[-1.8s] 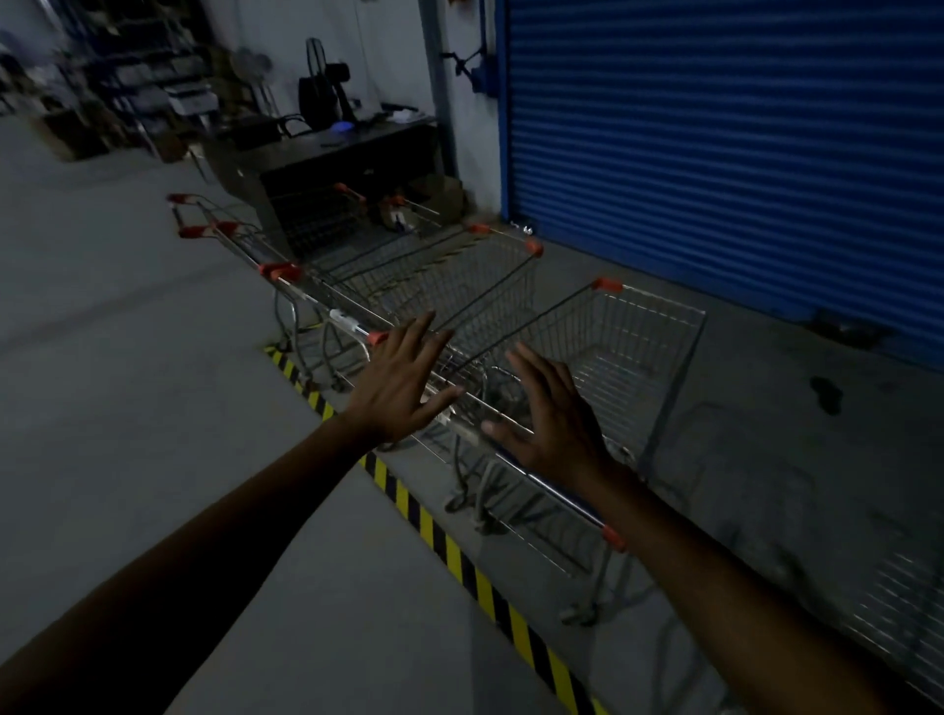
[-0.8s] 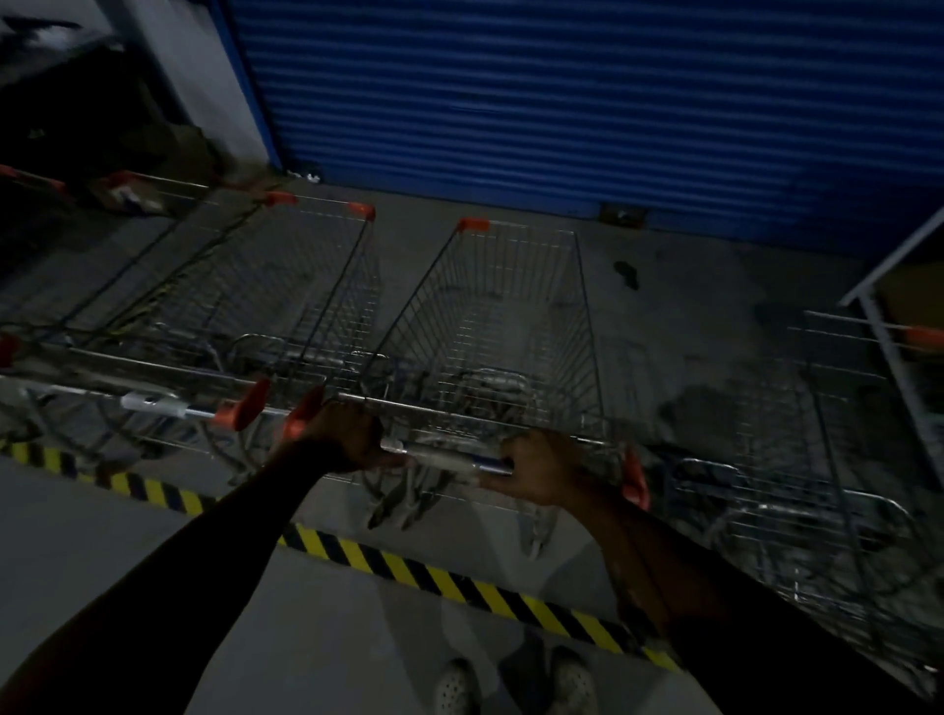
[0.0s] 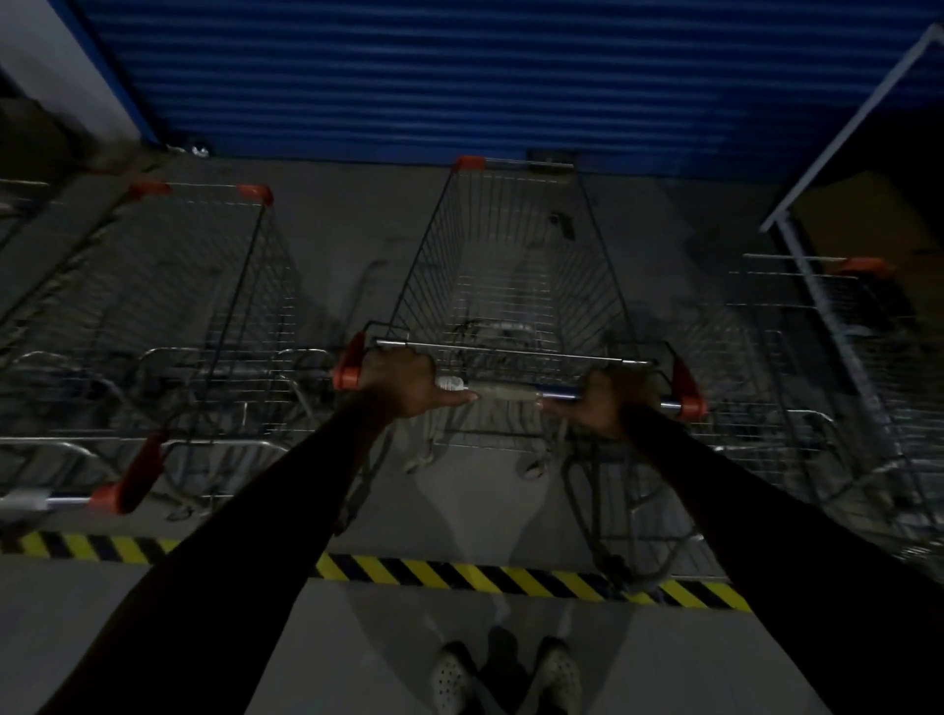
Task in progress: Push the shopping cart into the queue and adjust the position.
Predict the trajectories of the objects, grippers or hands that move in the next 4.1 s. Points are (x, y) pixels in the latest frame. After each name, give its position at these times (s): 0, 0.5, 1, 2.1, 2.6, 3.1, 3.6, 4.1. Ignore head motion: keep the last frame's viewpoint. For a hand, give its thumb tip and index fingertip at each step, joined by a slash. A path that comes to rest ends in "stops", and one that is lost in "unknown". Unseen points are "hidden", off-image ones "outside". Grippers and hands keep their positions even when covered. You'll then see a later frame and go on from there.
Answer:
wire shopping cart with taped handle: (512, 288) (573, 282) (590, 297) (587, 366) (590, 391) (584, 409) (582, 412) (576, 407)
left hand: (474, 399)/(433, 377) (570, 383)/(523, 360) (587, 416)/(522, 408) (589, 573)/(513, 531) (617, 644)/(529, 603) (617, 695)/(520, 666) outside/(526, 699) outside/(531, 676)
right hand: (541, 406)/(591, 410) (635, 395)/(685, 403) (673, 425)/(718, 430) (669, 575)/(683, 545) (735, 672)/(748, 626) (731, 709)/(780, 684) outside outside/(745, 673)

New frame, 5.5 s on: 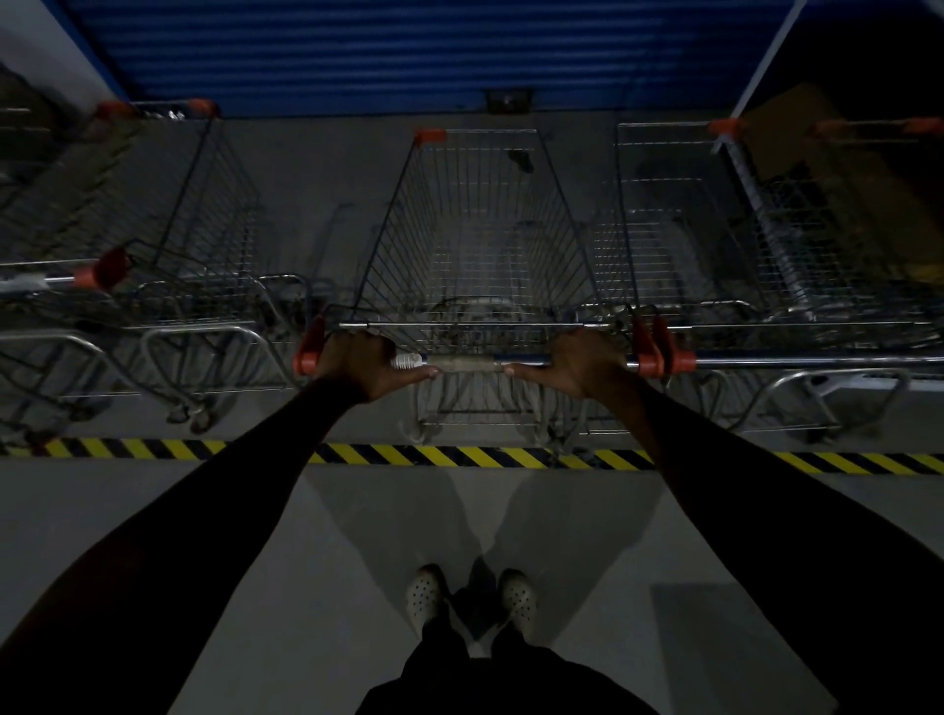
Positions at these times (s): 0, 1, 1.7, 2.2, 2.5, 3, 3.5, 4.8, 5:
wire shopping cart with taped handle: (481, 258) (527, 261) stops
wire shopping cart with two red front corners: (133, 214) (133, 214) (133, 214) (133, 214) (133, 214) (133, 214) (147, 231) (214, 158) (232, 151)
left hand: (437, 372)/(381, 373) (371, 321)/(347, 307) outside outside outside outside outside (29, 177)/(41, 189) (69, 168)/(66, 179)
right hand: (505, 370)/(553, 373) (447, 331)/(458, 291) outside outside outside outside outside (85, 172)/(168, 194) (112, 160)/(185, 181)

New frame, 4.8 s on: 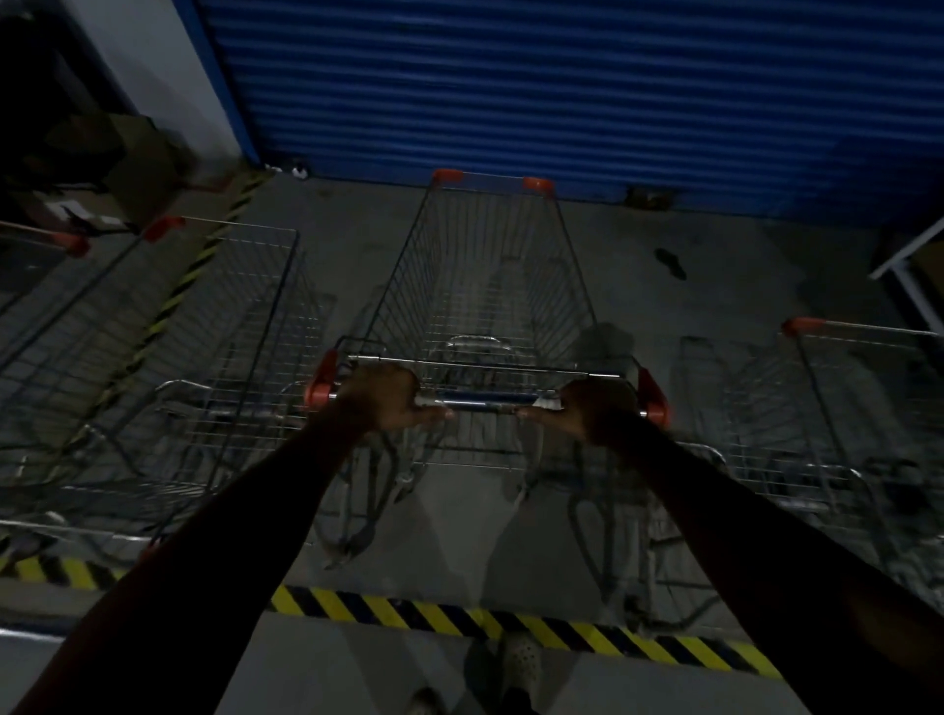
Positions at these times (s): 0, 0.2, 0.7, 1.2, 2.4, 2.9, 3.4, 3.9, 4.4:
wire shopping cart with two red front corners: (487, 298) (505, 287) (556, 271) (607, 274) (661, 342) (646, 400) (654, 437) (684, 488) (695, 513)
left hand: (455, 415)/(409, 397) (480, 389)/(432, 379) (545, 361)/(494, 354) (598, 358)/(550, 346) (641, 469)/(589, 447) (639, 579)/(564, 528) (664, 646)/(594, 564) outside/(584, 648) outside/(569, 707)
right hand: (521, 408)/(557, 408) (545, 386)/(573, 388) (610, 365)/(659, 379) (663, 366)/(700, 386) (735, 484)/(783, 505) (725, 577)/(777, 596) (760, 644)/(787, 650) outside outside

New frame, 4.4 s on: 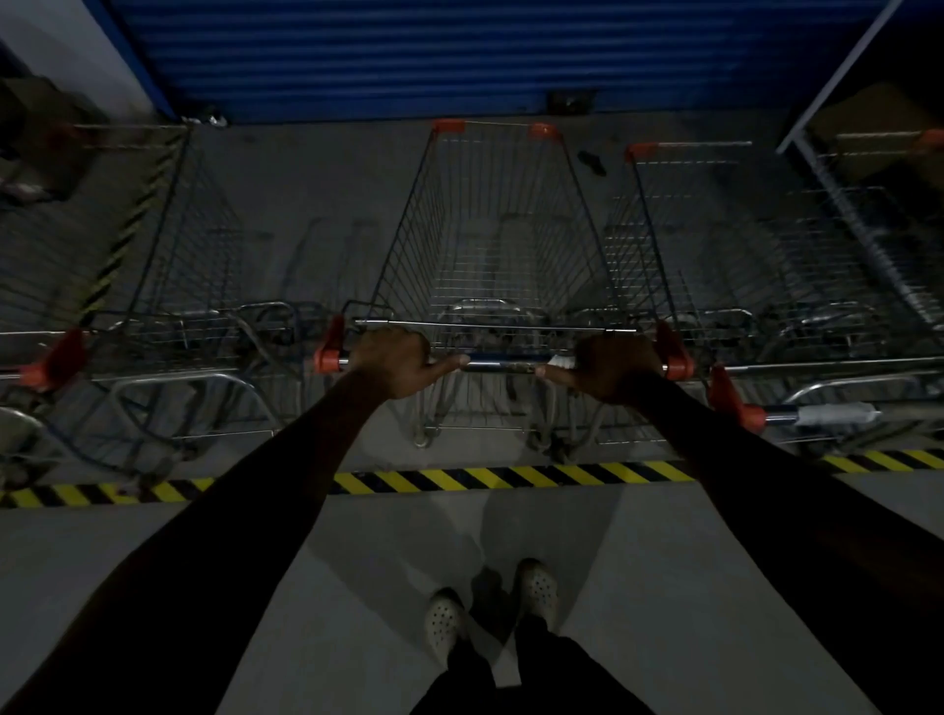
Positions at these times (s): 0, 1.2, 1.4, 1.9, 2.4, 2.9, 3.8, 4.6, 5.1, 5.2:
wire shopping cart with two red front corners: (499, 254) (496, 272) (496, 270) (497, 272) (497, 273) (497, 271) (470, 295) stops
left hand: (466, 359)/(404, 380) (493, 409)/(427, 422) (491, 412)/(425, 424) (494, 414)/(424, 427) (491, 413)/(430, 428) (487, 396)/(447, 380) (418, 336)/(365, 283) outside outside outside
right hand: (541, 366)/(593, 382) (566, 413)/(621, 417) (569, 418)/(605, 413) (574, 421)/(616, 417) (571, 418)/(606, 414) (575, 400)/(611, 408) (497, 323)/(505, 264) outside outside outside

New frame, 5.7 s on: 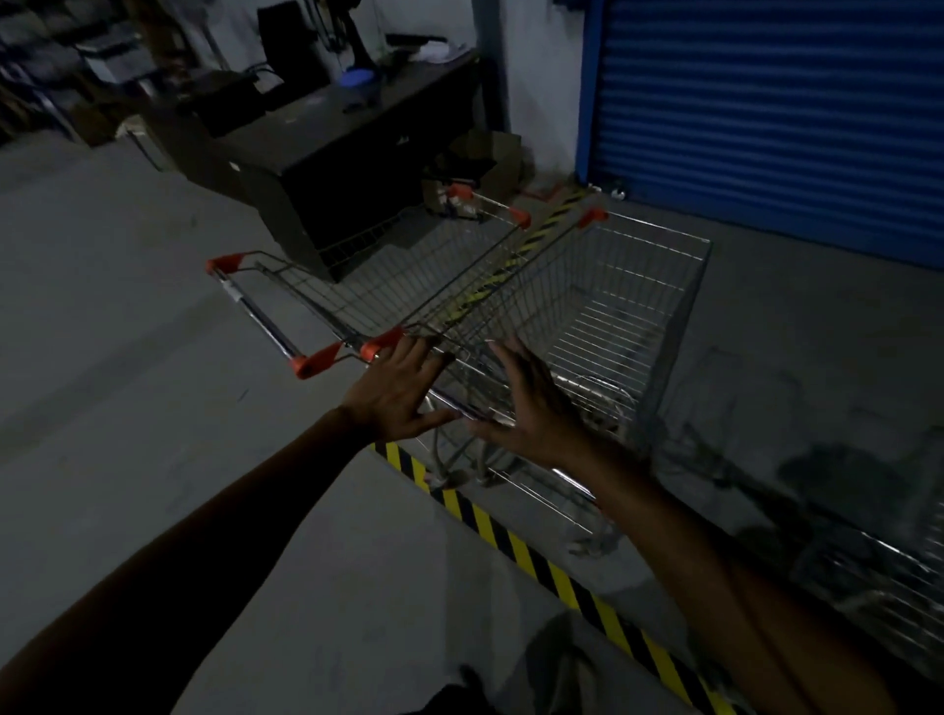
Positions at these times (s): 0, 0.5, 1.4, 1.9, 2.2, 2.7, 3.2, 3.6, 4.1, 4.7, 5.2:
wire shopping cart with plain chrome handle: (568, 339) (577, 341) (668, 321) (771, 330) (819, 348) (803, 381) (776, 421) (762, 431) (743, 439) (733, 449) (729, 460)
left hand: (461, 410)/(447, 357) (445, 413)/(440, 379) (564, 382)/(538, 356) (687, 386)/(647, 360) (735, 412)/(687, 382) (713, 466)/(661, 428) (659, 532)/(609, 485) (650, 559)/(600, 512) (646, 594)/(584, 538) (638, 626)/(583, 558) (633, 672)/(565, 588)
right hand: (465, 423)/(492, 338) (484, 442)/(512, 434) (616, 410)/(658, 432) (749, 413)/(801, 459) (804, 442)/(862, 498) (782, 501)/(846, 565) (730, 576)/(801, 656) (729, 605)/(795, 680) (727, 653)/outside (717, 687)/outside (705, 697)/outside

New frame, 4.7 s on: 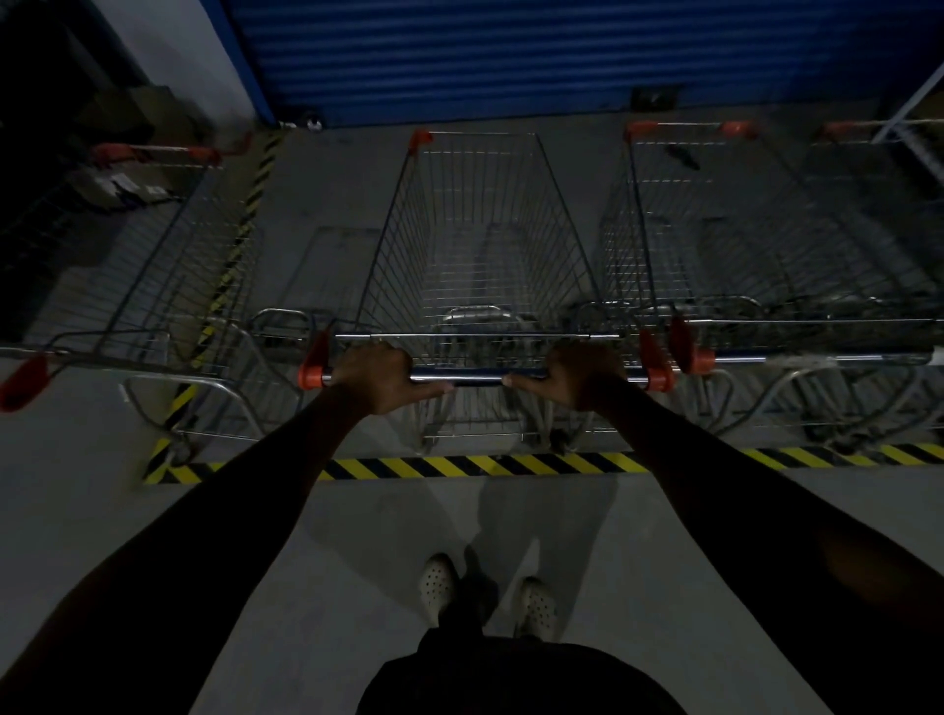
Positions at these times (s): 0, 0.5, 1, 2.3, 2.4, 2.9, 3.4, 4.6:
wire shopping cart with two red front corners: (723, 248) (723, 248) (723, 248) (723, 248) (723, 248) (730, 248) (747, 256) (747, 256)
wire shopping cart with plain chrome handle: (478, 265) (479, 277) (478, 277) (482, 258) (483, 258) (486, 262) (495, 272) (497, 271)
left hand: (452, 387)/(406, 385) (452, 402)/(397, 403) (452, 400)/(399, 396) (453, 376)/(402, 381) (451, 376)/(407, 376) (450, 381)/(408, 373) (451, 395)/(409, 385) (455, 391)/(408, 388)
right hand: (507, 382)/(569, 386) (506, 394)/(567, 402) (506, 395)/(567, 399) (645, 322)/(675, 318) (644, 326)/(681, 344) (690, 334)/(696, 341) (617, 325)/(619, 330) (577, 349)/(596, 374)

